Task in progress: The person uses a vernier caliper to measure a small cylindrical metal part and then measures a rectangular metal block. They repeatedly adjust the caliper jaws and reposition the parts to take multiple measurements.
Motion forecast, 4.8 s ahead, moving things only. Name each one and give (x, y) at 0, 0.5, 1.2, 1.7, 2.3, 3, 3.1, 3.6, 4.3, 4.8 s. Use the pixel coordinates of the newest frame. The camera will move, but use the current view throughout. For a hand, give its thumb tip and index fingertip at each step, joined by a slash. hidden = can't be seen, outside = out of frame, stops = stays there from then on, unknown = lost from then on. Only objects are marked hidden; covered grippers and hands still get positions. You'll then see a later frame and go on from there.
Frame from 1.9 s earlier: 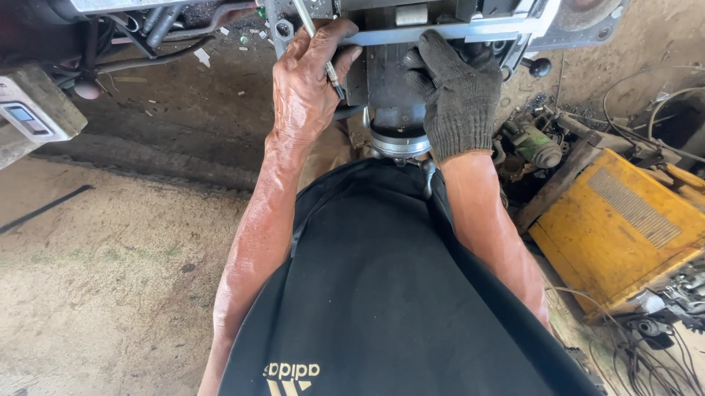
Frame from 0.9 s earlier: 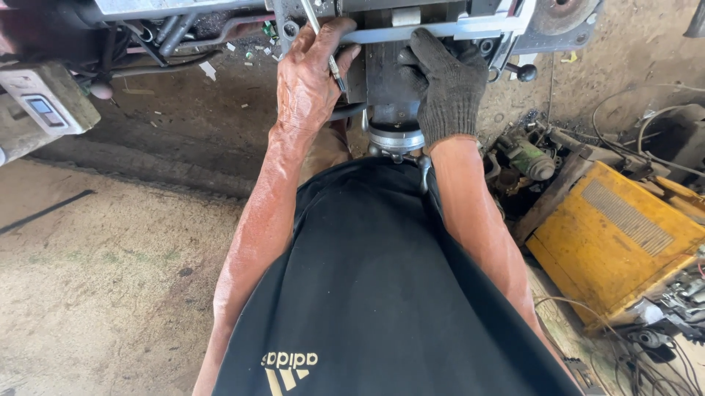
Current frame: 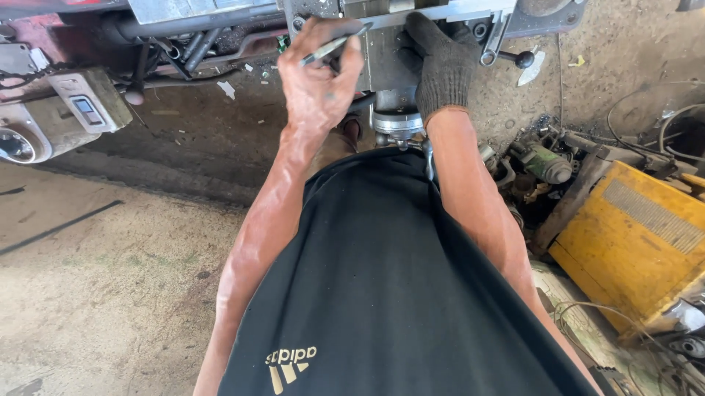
steel vernier caliper: (430, 13) (441, 11) (444, 12) (442, 12) (438, 12) (427, 13) stops
pen-shaped metal scriber: (333, 44) (372, 35) (374, 33) (367, 24) (357, 37) (342, 45) (342, 44) (342, 46) (341, 47) (336, 40)
left hand: (355, 40)/(359, 27) (386, 29)/(396, 19) (388, 25)/(397, 21) (378, 20)/(384, 20) (370, 25)/(368, 8) (355, 25)/(353, 17) (353, 25)/(353, 17) (354, 26)/(352, 16) (354, 27)/(352, 15) (354, 26)/(346, 18)

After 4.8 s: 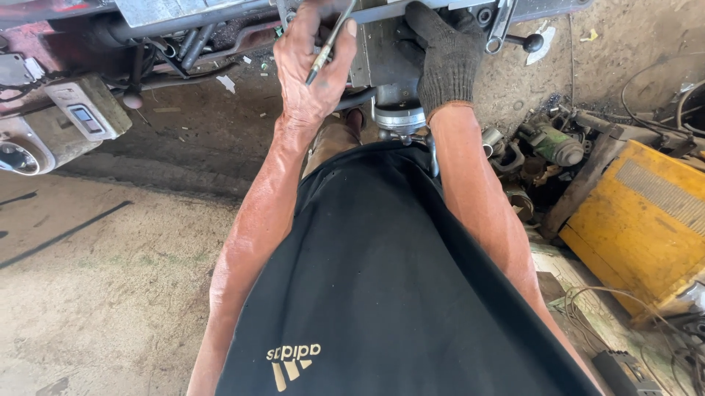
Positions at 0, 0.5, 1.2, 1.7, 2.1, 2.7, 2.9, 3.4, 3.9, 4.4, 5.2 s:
steel vernier caliper: (425, 3) (431, 1) (436, 2) hidden hidden hidden hidden hidden hidden (444, 77) (272, 94)
pen-shaped metal scriber: (332, 40) (358, 8) (369, 18) (373, 16) (368, 15) (364, 20) (369, 22) (368, 22) (353, 25) (353, 97) (251, 152)
left hand: (350, 25)/(340, 16) (378, 9)/(373, 14) (383, 13)/(389, 3) (383, 13)/(389, 5) (386, 8)/(391, 4) (371, 12)/(378, 10) (383, 14)/(383, 19) (385, 14)/(393, 11) (360, 17)/(368, 16) (368, 95)/(366, 80) (268, 144)/(256, 140)
right hand: (410, 8)/(417, 7) (412, 5)/(418, 7) (414, 3)/(422, 15) (416, 0)/outside (415, 4)/(416, 6) (416, 4)/(421, 6) (415, 4)/(420, 10) (415, 3)/(417, 5) (413, 6)/(420, 12) (470, 100)/(447, 93) outside

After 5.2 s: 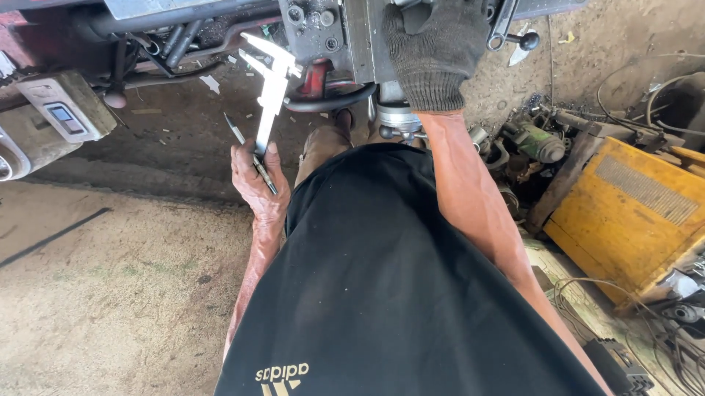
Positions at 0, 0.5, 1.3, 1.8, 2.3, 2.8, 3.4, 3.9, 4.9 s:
steel vernier caliper: (273, 93) (272, 91) (288, 84) (340, 72) (441, 12) outside outside (424, 2) outside
pen-shaped metal scriber: (251, 154) (250, 152) (255, 144) (274, 115) (338, 45) (345, 41) stops
left hand: (270, 146)/(256, 142) (271, 144)/(252, 138) (278, 136)/(264, 132) (301, 114)/(286, 102) (365, 31)/(354, 14) (366, 13)/outside (366, 15)/outside (366, 17)/outside (368, 14)/outside
right hand: outside (383, 12)/outside (391, 3)/outside (384, 35)/(426, 20) (414, 22)/(413, 22) (414, 9)/(418, 13) stops

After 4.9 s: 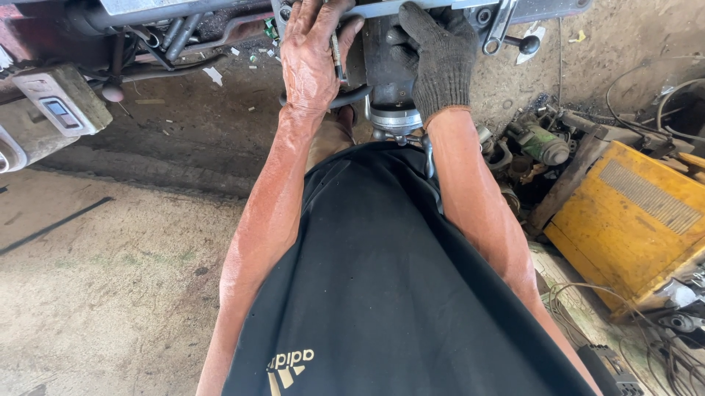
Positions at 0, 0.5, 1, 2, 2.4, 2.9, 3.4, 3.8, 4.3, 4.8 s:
steel vernier caliper: (424, 2) (424, 1) (413, 6) hidden hidden hidden hidden hidden (407, 2) (406, 5)
pen-shaped metal scriber: (333, 38) (332, 37) (300, 31) (371, 19) (372, 24) (373, 24) (373, 26) (365, 16) (371, 2) (357, 33)
left hand: (357, 16)/(352, 0) (356, 17)/outside (328, 9)/(328, 12) (388, 10)/(390, 12) (386, 11)/(395, 6) (390, 13)/(397, 12) (387, 18)/(396, 20) (386, 11)/(386, 9) outside (345, 6)/outside

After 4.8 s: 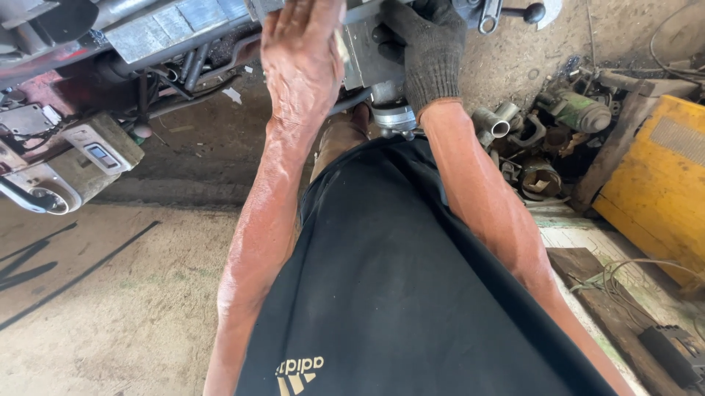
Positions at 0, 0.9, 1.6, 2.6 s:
steel vernier caliper: (380, 6) (293, 77) (279, 84) (294, 80)
pen-shaped metal scriber: (339, 42) (245, 151) (240, 160) (254, 156)
left hand: (323, 18)/outside (273, 145)/(259, 138) (264, 155)/(256, 147) (275, 150)/(268, 144)
right hand: (384, 6)/(394, 12) (364, 47)/(383, 38) (362, 29)/outside (389, 28)/(408, 4)

